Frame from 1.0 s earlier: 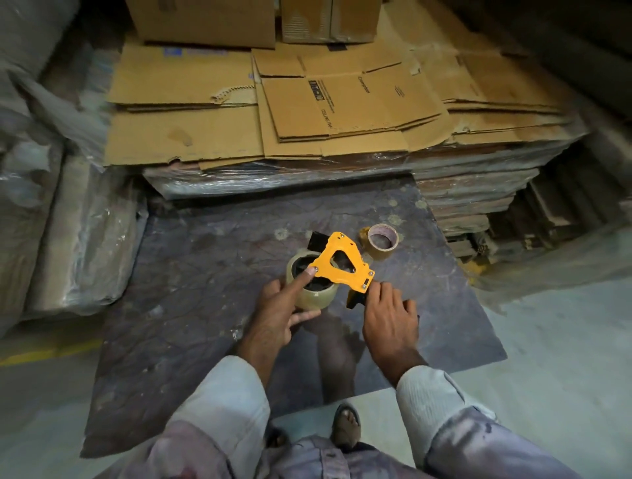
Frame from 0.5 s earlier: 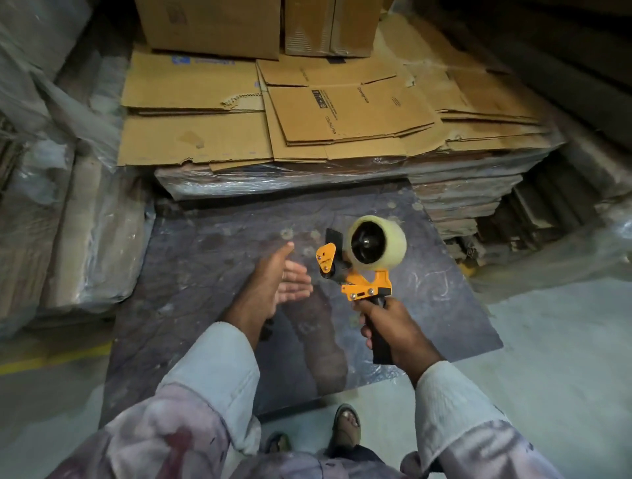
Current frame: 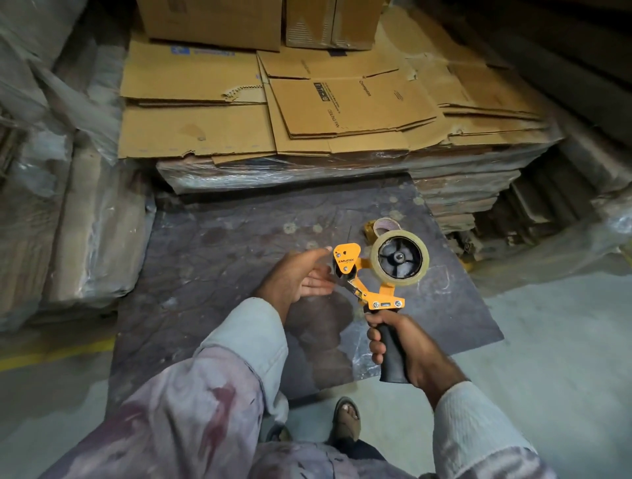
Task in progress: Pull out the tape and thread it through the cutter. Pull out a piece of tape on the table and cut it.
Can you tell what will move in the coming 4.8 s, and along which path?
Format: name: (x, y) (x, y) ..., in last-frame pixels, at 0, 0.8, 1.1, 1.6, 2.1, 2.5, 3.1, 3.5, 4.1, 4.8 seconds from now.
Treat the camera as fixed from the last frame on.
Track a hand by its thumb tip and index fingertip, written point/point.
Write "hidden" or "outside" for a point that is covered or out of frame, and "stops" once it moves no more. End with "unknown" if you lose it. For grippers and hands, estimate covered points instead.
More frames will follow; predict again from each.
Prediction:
orange tape dispenser with clear tape roll: (381, 283) (406, 269) (392, 260) (385, 304) (386, 311) (389, 325) (389, 326) (403, 355) (415, 390) (416, 400)
left hand: (333, 252)/(330, 274) (359, 233)/(359, 268) (351, 239)/(349, 245) (362, 254)/(353, 261) (367, 272)/(355, 271) (368, 283)/(351, 274) (354, 293)/(370, 278) (377, 306)/(369, 279) (388, 324)/(365, 280) (377, 323)/(376, 298)
right hand: (366, 321)/(376, 326) (398, 297)/(408, 311) (390, 287)/(400, 295) (389, 338)/(397, 343) (389, 342)/(397, 346) (392, 356)/(400, 359) (391, 355)/(401, 360) (408, 390)/(418, 397) (416, 428)/(427, 436) (421, 441)/(432, 441)

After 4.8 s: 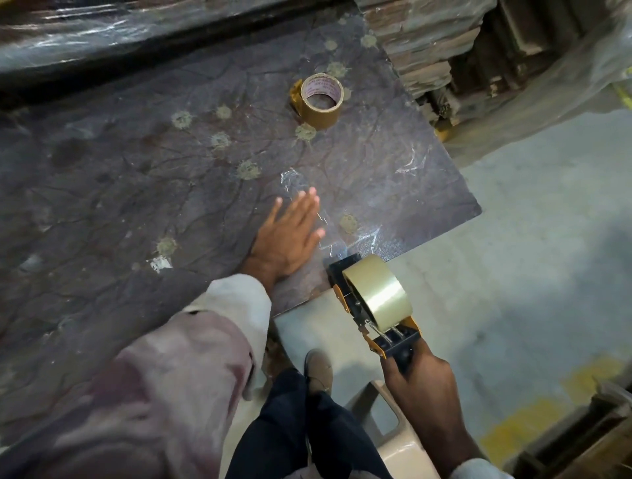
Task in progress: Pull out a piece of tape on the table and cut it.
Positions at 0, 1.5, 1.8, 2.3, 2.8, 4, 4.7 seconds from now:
orange tape dispenser with clear tape roll: (376, 308) (400, 307) (384, 379) (426, 332) (404, 249) (344, 142) (397, 169)
left hand: (321, 228)/(317, 196) (352, 274)/(325, 213) (360, 279)/(323, 214) (347, 283)/(324, 232) (311, 259)/(302, 222) (305, 98)/(293, 92) (322, 168)/(318, 133)
right hand: (382, 352)/(396, 348) (410, 362)/(420, 365) (407, 422)/(411, 428) (427, 385)/(436, 396) (373, 315)/(386, 333) (348, 236)/(365, 243) (402, 225)/(411, 234)

